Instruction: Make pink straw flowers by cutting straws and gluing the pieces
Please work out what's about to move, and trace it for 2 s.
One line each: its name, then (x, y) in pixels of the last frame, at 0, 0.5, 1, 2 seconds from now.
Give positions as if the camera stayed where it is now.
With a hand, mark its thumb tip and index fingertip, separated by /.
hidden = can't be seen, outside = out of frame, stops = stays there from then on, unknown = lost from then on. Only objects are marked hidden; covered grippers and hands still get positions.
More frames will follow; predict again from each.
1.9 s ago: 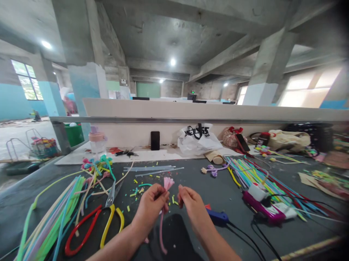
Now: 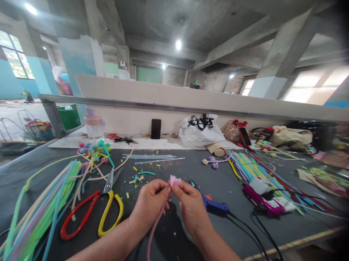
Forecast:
pink straw flower with long stem: (174, 183) (174, 185) (167, 180) (171, 185)
left hand: (172, 186)/(170, 194) (174, 190)/(173, 177) (169, 181)/(172, 179) (172, 185)/(176, 183)
right hand: (172, 187)/(169, 182) (172, 190)/(169, 184) (172, 190)/(169, 181) (173, 188)/(171, 192)

